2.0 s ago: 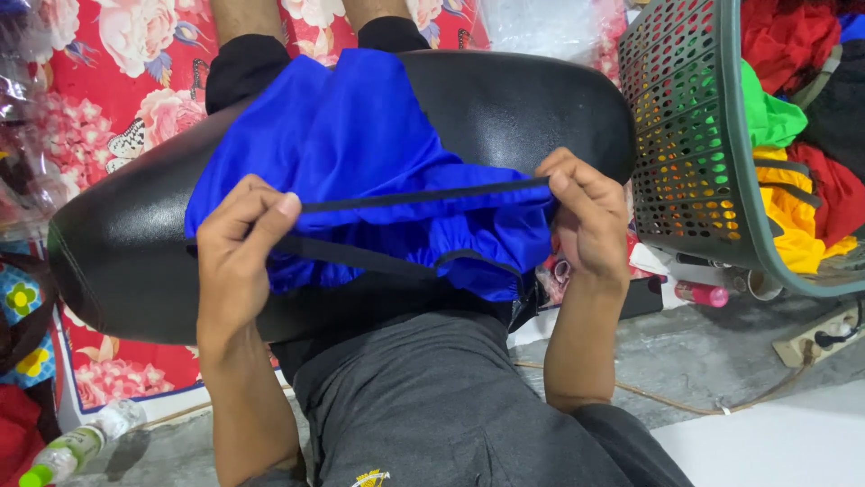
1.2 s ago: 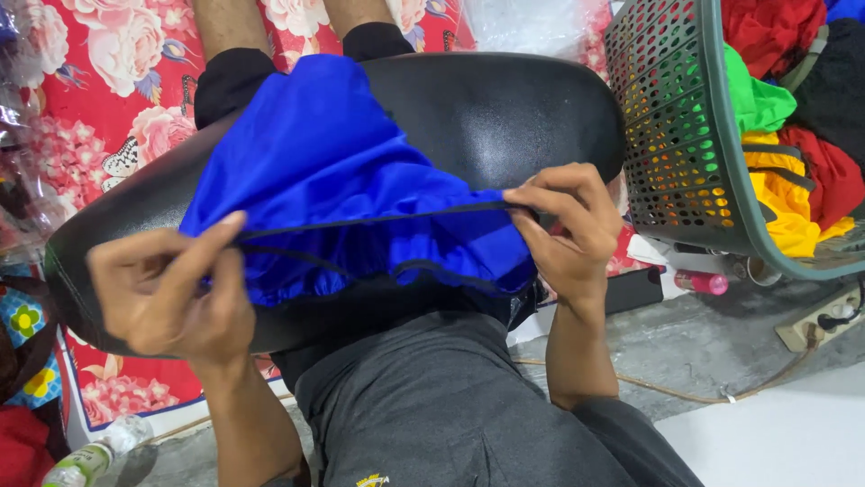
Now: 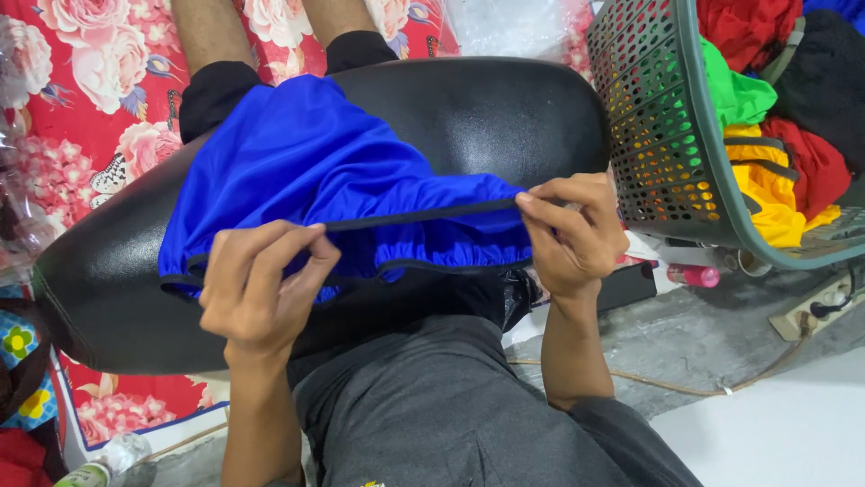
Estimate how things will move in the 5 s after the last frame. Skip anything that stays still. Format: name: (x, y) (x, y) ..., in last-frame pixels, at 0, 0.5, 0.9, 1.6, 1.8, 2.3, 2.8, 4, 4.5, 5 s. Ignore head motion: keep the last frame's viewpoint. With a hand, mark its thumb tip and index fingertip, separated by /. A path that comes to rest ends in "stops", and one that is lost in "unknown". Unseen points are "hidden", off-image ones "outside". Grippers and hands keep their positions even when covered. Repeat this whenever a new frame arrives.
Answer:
blue fabric cover with black elastic trim: (324, 183) (327, 182) (336, 193) (330, 193) (331, 209) (308, 173) (326, 186) (316, 199) (331, 207) (310, 214)
left hand: (310, 225)/(309, 228) (328, 237)/(330, 220) (309, 222)/(322, 247) (259, 220)/(256, 227) (171, 242)/(163, 230) (403, 246)/(388, 189) (305, 197)/(322, 215) (307, 239)/(314, 245) (276, 230)/(284, 245) (249, 237)/(262, 244)
right hand: (514, 197)/(521, 201) (514, 199)/(522, 200) (526, 195)/(525, 227) (506, 209)/(511, 193) (520, 200)/(525, 176) (504, 180)/(522, 163) (507, 172)/(509, 183) (468, 195)/(467, 214) (484, 186)/(486, 213) (474, 187)/(463, 203)

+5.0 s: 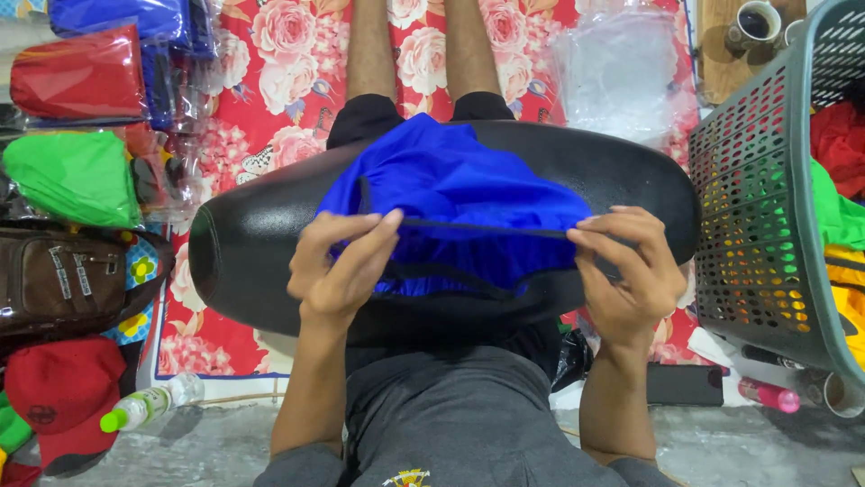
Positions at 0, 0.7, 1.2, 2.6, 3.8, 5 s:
blue fabric cover with black elastic trim: (439, 203) (440, 186) (438, 190) (487, 216) (500, 223) (501, 210)
left hand: (386, 208)/(400, 215) (501, 247)/(499, 226) (415, 201)/(440, 215) (373, 193)/(379, 207) (424, 261)/(428, 249) (428, 201)/(437, 202)
right hand: (580, 219)/(570, 229) (551, 226)/(554, 240) (542, 212)/(543, 229) (605, 205)/(593, 211) (562, 247)/(545, 235) (596, 237)/(609, 237)

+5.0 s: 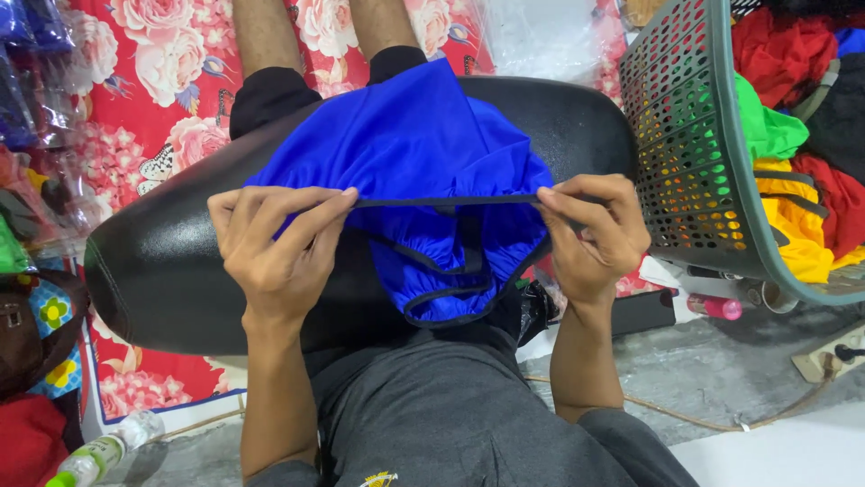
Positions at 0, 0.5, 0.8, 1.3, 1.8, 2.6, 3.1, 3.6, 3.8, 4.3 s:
blue fabric cover with black elastic trim: (426, 187) (420, 177) (412, 179) (397, 180) (392, 171) (410, 181) (409, 186) (399, 225) (398, 253) (408, 268)
left hand: (344, 191)/(351, 192) (308, 211)/(305, 214) (313, 228)/(301, 214) (386, 210)/(393, 168) (418, 201)/(419, 189) (354, 216)/(375, 222) (281, 221)/(319, 228) (330, 261)/(335, 285) (309, 300)/(309, 326) (341, 278)/(349, 261)
right hand: (534, 195)/(544, 194) (565, 182)/(576, 184) (528, 187)/(539, 182) (472, 185)/(484, 177) (479, 184)/(477, 175) (524, 173)/(528, 183) (543, 172)/(541, 176) (509, 239)/(514, 259) (541, 247)/(543, 274) (471, 226)/(462, 219)

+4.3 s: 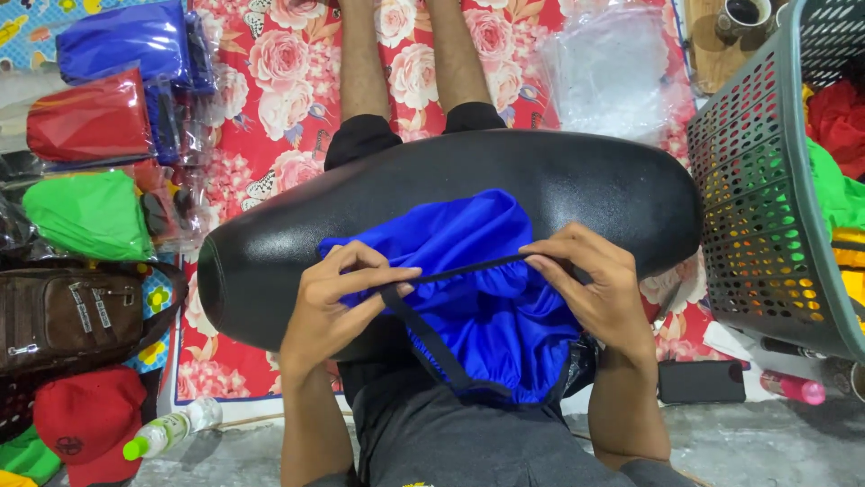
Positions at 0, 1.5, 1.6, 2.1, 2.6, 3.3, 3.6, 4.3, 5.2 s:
blue fabric cover with black elastic trim: (466, 287) (469, 278) (468, 278) (466, 288) (460, 288) (460, 291) (464, 294) (480, 286) (499, 285)
left hand: (405, 288)/(415, 273) (368, 236)/(369, 248) (364, 235)/(367, 246) (421, 260)/(431, 263) (399, 246)/(402, 273) (435, 252)/(433, 276) (451, 255)/(446, 281) (481, 224)/(490, 207) (550, 264)/(548, 247)
right hand: (528, 256)/(520, 249) (619, 220)/(620, 232) (626, 221)/(628, 235) (536, 266)/(530, 265) (590, 245)/(586, 270) (534, 267)/(527, 252) (526, 286)/(518, 261) (568, 265)/(554, 266) (572, 284)/(564, 277)

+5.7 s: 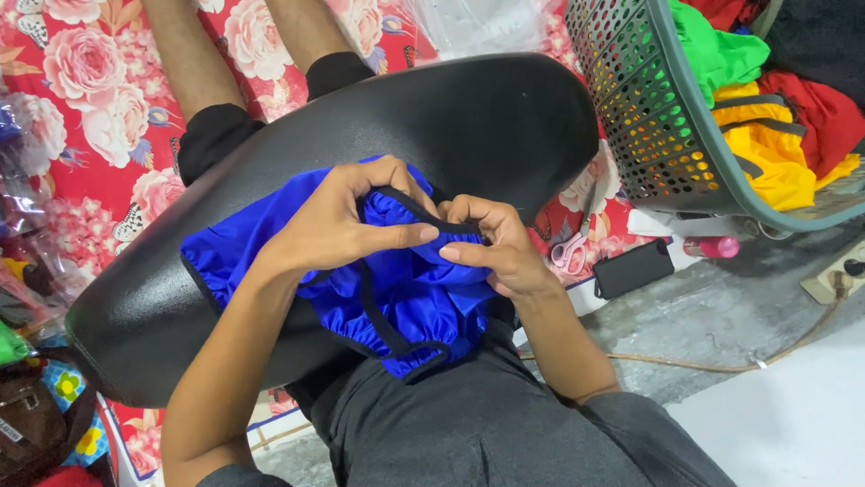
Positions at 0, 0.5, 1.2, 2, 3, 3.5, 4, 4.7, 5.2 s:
blue fabric cover with black elastic trim: (385, 277) (374, 272) (372, 268) (364, 272) (365, 285) (362, 286) (363, 277) (363, 274) (372, 257)
left hand: (428, 237)/(401, 225) (428, 243)/(399, 217) (423, 215)/(406, 200) (426, 224)/(397, 206) (417, 241)/(395, 218) (419, 242)/(399, 220) (423, 236)/(402, 210) (415, 233)/(395, 207) (409, 221)/(382, 192)
right hand: (444, 255)/(457, 243) (443, 234)/(455, 218) (432, 227)/(442, 205) (436, 227)/(447, 215) (434, 226)/(441, 225) (434, 221)/(441, 225) (445, 205)/(448, 210) (635, 165)/(638, 168) (567, 248)/(590, 231)

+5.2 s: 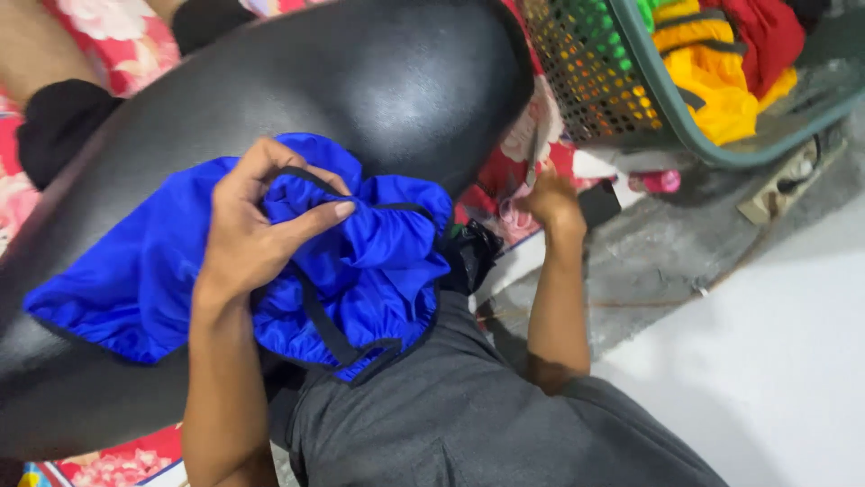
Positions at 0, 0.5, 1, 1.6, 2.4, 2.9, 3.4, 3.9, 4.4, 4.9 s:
blue fabric cover with black elastic trim: (304, 264) (283, 272) (253, 296) (263, 305) (260, 306) (265, 304) (273, 301) (264, 317) (241, 336) (223, 340)
pink-handled scissors: (524, 189) (512, 197) (536, 222) (386, 236) (391, 235) (411, 219) (596, 213) (522, 188) (506, 199) hidden
left hand: (341, 215)/(302, 187) (326, 186)/(277, 170) (268, 188)/(224, 181) (297, 211)/(251, 199) (308, 222)/(266, 200) (310, 219)/(267, 200) (268, 221)/(208, 211) (150, 271)/(120, 264) (103, 277)/(83, 253) outside
right hand: (520, 207)/(541, 187) (518, 206)/(540, 193) (596, 225)/(593, 215) (472, 237)/(472, 190) (473, 235)/(467, 203) (470, 233)/(467, 204) (623, 231)/(626, 232) (528, 194)/(537, 191) (566, 177)/(568, 169) (307, 186)/(309, 190)

